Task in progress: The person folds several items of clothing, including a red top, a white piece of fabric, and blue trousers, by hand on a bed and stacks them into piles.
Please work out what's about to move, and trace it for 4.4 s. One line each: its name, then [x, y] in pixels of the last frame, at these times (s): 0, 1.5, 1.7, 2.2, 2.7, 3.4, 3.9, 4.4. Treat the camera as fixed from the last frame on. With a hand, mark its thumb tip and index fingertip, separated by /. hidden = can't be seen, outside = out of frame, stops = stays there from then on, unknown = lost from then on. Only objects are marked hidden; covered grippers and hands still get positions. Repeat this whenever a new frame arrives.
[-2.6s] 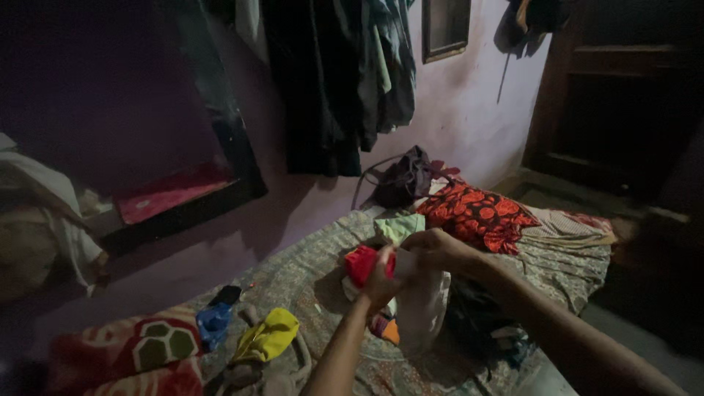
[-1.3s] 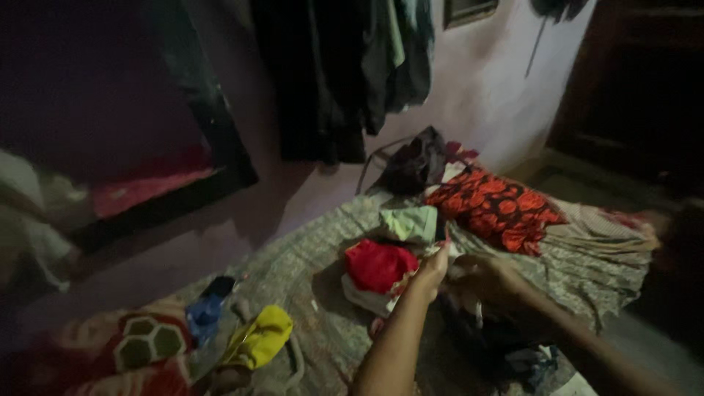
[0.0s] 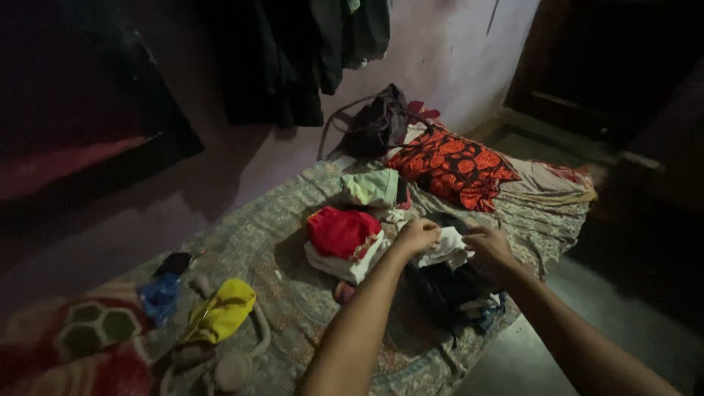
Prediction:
blue patterned shorts: [160, 298] [160, 298] [160, 298] [160, 298] [160, 298] [160, 298] [160, 298] [179, 293]
left hand: [439, 231]/[439, 233] [208, 284]/[214, 289] [179, 284]/[186, 287] [123, 302]/[129, 297] [122, 298]/[128, 294] [165, 325]/[166, 319] [173, 336]/[169, 325] [198, 320]/[186, 310]
right hand: [467, 240]/[466, 235] [289, 299]/[289, 291] [245, 294]/[247, 285] [238, 298]/[239, 292] [203, 293]/[206, 287] [211, 313]/[215, 313] [213, 322]/[212, 318] [224, 316]/[221, 311]

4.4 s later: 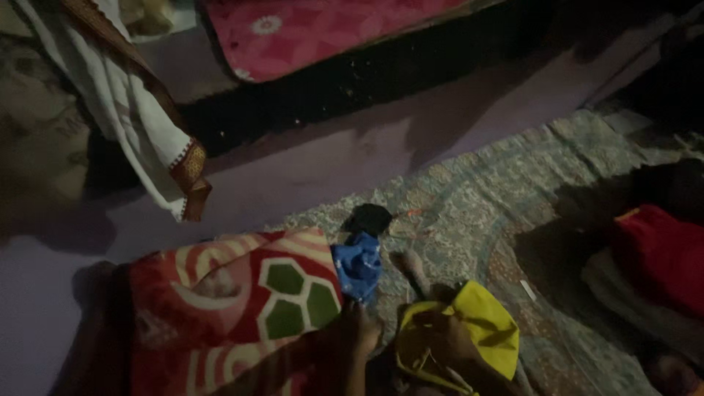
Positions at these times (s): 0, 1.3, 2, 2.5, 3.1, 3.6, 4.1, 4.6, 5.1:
blue patterned shorts: [357, 267] outside outside outside outside outside outside outside outside
left hand: [374, 310]/[357, 287] [576, 395]/[544, 374] outside outside outside unknown
right hand: [421, 329]/[414, 317] outside/[604, 386] outside outside outside outside unknown

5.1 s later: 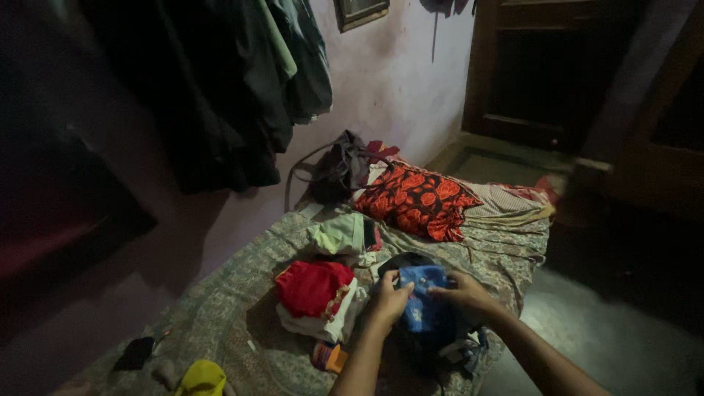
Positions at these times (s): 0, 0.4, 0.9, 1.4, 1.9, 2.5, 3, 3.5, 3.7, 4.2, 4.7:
small white garment: [412, 281] [412, 281] [412, 281] [412, 281] [412, 281] [412, 281] [412, 281] [412, 295] [421, 290] [424, 275] [420, 282]
blue patterned shorts: [426, 299] [427, 291] [424, 288] [432, 297] [436, 307] [434, 311] [436, 308] [446, 306] [457, 300] [456, 284] [455, 294]
stack of dark folded clothes: [431, 335] [431, 335] [431, 335] [431, 335] [431, 335] [431, 335] [431, 335] [431, 302] [436, 292] [439, 273] [432, 266]
left hand: [411, 286]/[400, 275] [414, 299]/[403, 286] [404, 296]/[400, 294] [417, 299]/[376, 297] [430, 305]/[386, 306] [422, 300]/[389, 304] [417, 300]/[393, 309] [417, 299]/[399, 304] [429, 289]/[408, 304] [434, 266]/[411, 272] [394, 288]/[379, 288]
right hand: [432, 290]/[434, 280] [440, 289]/[442, 271] [428, 273]/[425, 264] [426, 280]/[433, 260] [433, 295]/[451, 283] [437, 310]/[465, 283] [440, 306]/[461, 305] [447, 306]/[457, 311] [455, 302]/[471, 299] [464, 294]/[473, 288] [422, 260]/[425, 243]

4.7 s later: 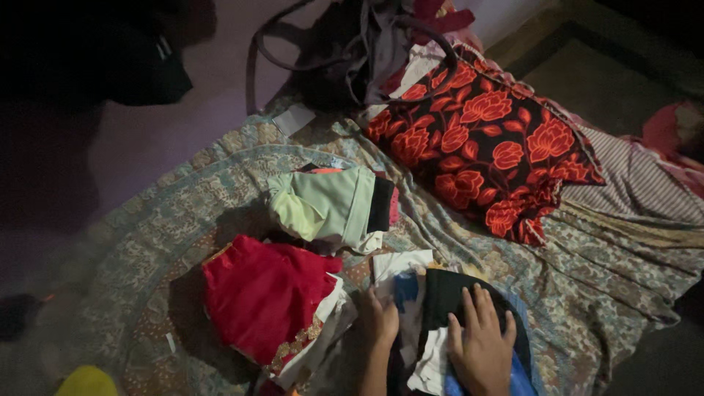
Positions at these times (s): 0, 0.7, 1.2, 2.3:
folded white cloth: [398, 267] [395, 270] [468, 322] [462, 356]
left hand: [393, 297]/[371, 285] [389, 286]/[374, 275] [447, 312]/[442, 304] [440, 349]/[420, 343]
right hand: [453, 317]/[470, 286] [460, 317]/[473, 288] [499, 307]/[499, 293] [475, 342]/[491, 337]

